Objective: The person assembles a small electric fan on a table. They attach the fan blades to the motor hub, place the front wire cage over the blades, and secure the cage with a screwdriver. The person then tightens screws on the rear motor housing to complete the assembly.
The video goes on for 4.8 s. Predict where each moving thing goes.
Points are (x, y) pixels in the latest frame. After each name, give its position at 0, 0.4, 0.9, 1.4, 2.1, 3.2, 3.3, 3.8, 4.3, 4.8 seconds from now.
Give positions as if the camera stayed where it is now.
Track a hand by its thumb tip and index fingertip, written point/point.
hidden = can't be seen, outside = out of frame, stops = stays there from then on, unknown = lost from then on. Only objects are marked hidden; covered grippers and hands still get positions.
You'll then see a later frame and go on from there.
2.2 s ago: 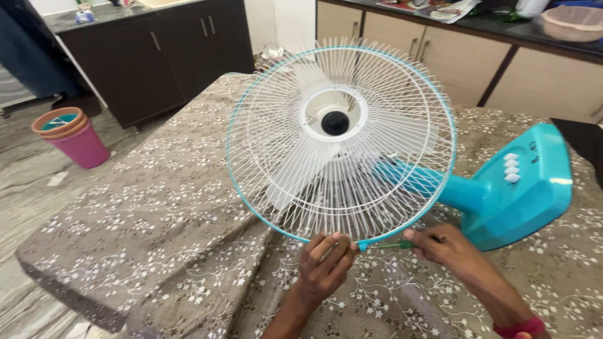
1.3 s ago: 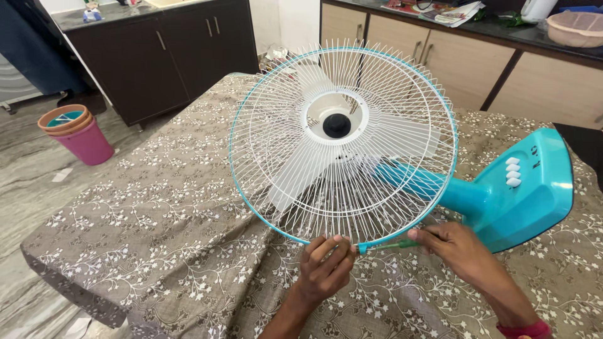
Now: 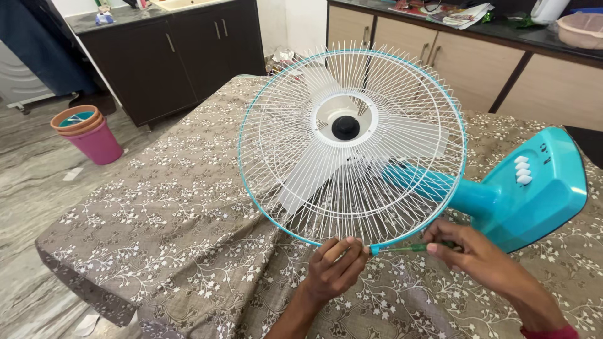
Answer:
right hand: (423, 246)/(427, 247) (422, 233)/(423, 242) (424, 242)/(423, 238) (424, 232)/(446, 260) (423, 242)/(425, 245) (423, 240)/(421, 240) (421, 243)/(419, 241) (419, 233)/(421, 249) (426, 242)/(426, 238) (430, 245)/(427, 238)

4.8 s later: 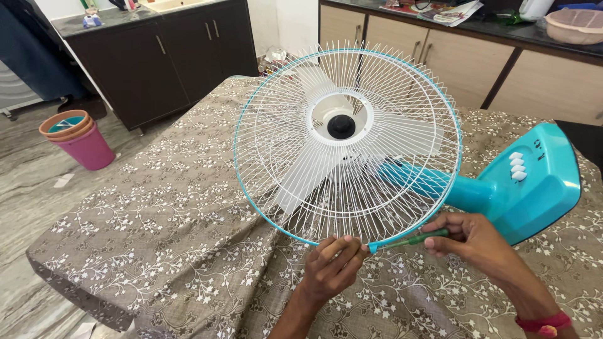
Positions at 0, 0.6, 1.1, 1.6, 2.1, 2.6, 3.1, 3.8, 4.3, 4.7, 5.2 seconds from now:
turquoise table fan: (383, 166) (383, 166) (383, 169) (378, 169) (380, 171) (382, 172) (382, 168) (382, 161) (362, 166) (350, 176) (353, 181)
green-handled screwdriver: (415, 239) (415, 244) (422, 254) (418, 261) (423, 255) (416, 264) (428, 261) (576, 234) (521, 268) (503, 287) (508, 285)
left hand: (368, 251)/(362, 251) (368, 253)/(364, 251) (379, 262)/(370, 267) (375, 261)/(370, 264) (378, 263)/(369, 269) (379, 265)/(371, 271) (378, 261)/(372, 263) (356, 234)/(352, 230) (282, 203)/(275, 199) (399, 267)/(392, 236) (460, 288)/(458, 241)
right hand: (427, 243)/(424, 237) (423, 245)/(425, 233) (429, 257)/(427, 243) (423, 251)/(434, 266) (418, 258)/(421, 255) (415, 257)/(423, 272) (418, 266)/(438, 265) (541, 213)/(570, 201) (465, 262)/(535, 214) (443, 291)/(500, 244) (456, 291)/(518, 243)

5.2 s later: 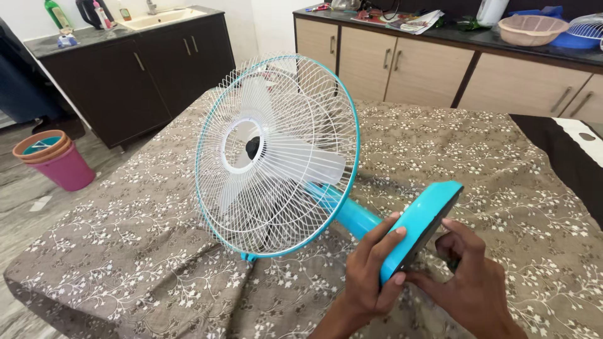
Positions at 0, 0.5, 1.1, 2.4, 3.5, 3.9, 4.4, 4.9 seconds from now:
green-handled screwdriver: (452, 264) (446, 238) (502, 246) (406, 285) (406, 279) (411, 286) (397, 283) (392, 285)
left hand: (402, 268)/(398, 226) (423, 236)/(414, 201) (400, 232)/(392, 198) (381, 271)/(372, 230) (395, 262)/(369, 213) (389, 267)/(360, 231) (373, 263)/(358, 234) (370, 270)/(356, 233)
right hand: (411, 274)/(456, 225) (452, 245)/(448, 235) (500, 254)/(499, 239) (414, 294)/(410, 276) (418, 297)/(412, 268) (415, 307)/(413, 273) (419, 306)/(414, 281) (409, 303)/(410, 288)

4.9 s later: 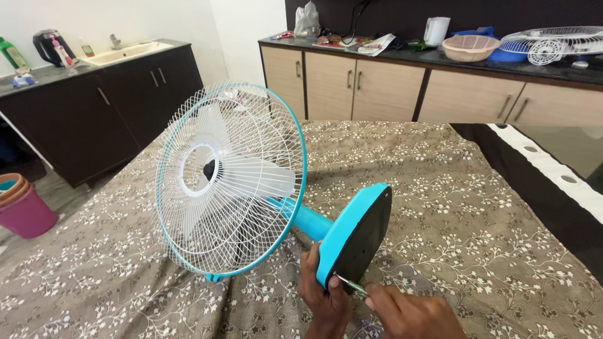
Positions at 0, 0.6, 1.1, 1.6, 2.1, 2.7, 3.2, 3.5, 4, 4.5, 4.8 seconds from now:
turquoise table fan: (267, 200) (266, 202) (261, 205) (256, 199) (252, 203) (274, 208) (287, 214) (279, 219) (269, 228) stops
green-handled screwdriver: (359, 288) (365, 286) (366, 289) (367, 286) (366, 288) (360, 302) (360, 311) (353, 311) stops
left hand: (332, 274)/(320, 241) (335, 272)/(324, 241) (334, 276)/(323, 245) (340, 271)/(324, 241) (339, 272)/(323, 245) (338, 287)/(327, 254) (341, 297)/(332, 261) (338, 299)/(322, 264) (340, 289)/(321, 264) stops
right hand: (375, 303)/(376, 289) (376, 300)/(372, 280) (376, 307)/(367, 277) (382, 304)/(370, 273) (381, 306)/(372, 275) (370, 324)/(373, 294) (368, 328)/(377, 312) (363, 333)/(372, 319) (364, 326)/(374, 313) (361, 318)/(371, 321) (360, 303)/(367, 326)

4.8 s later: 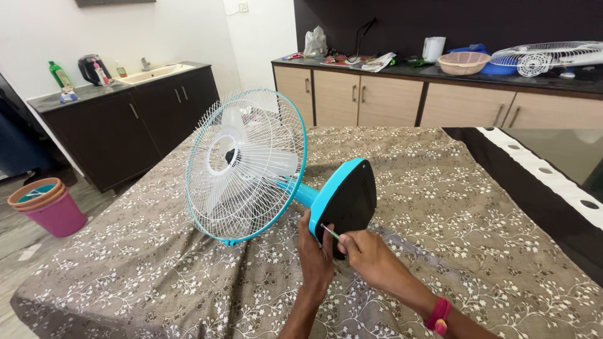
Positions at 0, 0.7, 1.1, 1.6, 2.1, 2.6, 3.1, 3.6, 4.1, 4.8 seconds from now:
green-handled screwdriver: (337, 237) (343, 226) (380, 181) (383, 177) stops
left hand: (330, 225)/(313, 208) (333, 239)/(315, 221) (337, 242)/(319, 223) (330, 219)/(312, 196) (353, 201)/(356, 160) (354, 189)/(355, 159) (351, 193)/(360, 152) stops
right hand: (343, 233)/(348, 252) (343, 233)/(346, 242) (384, 186)/(381, 177) (386, 182)/(386, 175) (385, 183)/(382, 172) stops

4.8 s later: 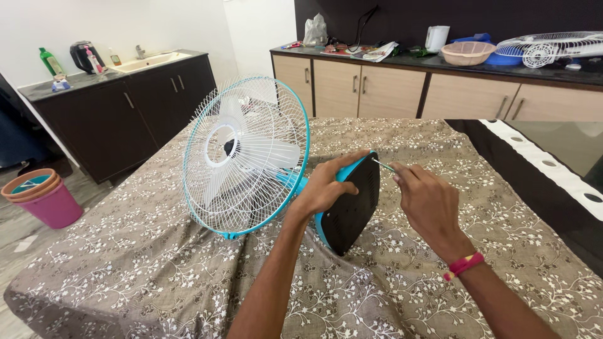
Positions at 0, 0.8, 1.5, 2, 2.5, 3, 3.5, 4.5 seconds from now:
green-handled screwdriver: (391, 169) (398, 173) (404, 216) (400, 230) (371, 267) (364, 272) (362, 271) (353, 269)
left hand: (354, 194)/(367, 150) (354, 194)/(369, 150) (354, 192)/(351, 152) (347, 243)/(317, 218) (349, 242)/(330, 231) (343, 240)/(327, 235) (340, 240)/(327, 233) (336, 238)/(326, 230)
right hand: (396, 177)/(393, 164) (398, 163)/(394, 178) (399, 218)/(401, 215) (393, 231)/(393, 222) (373, 272)/(370, 263) (364, 275)/(364, 268) (364, 277)/(362, 268) (359, 269)/(359, 287)

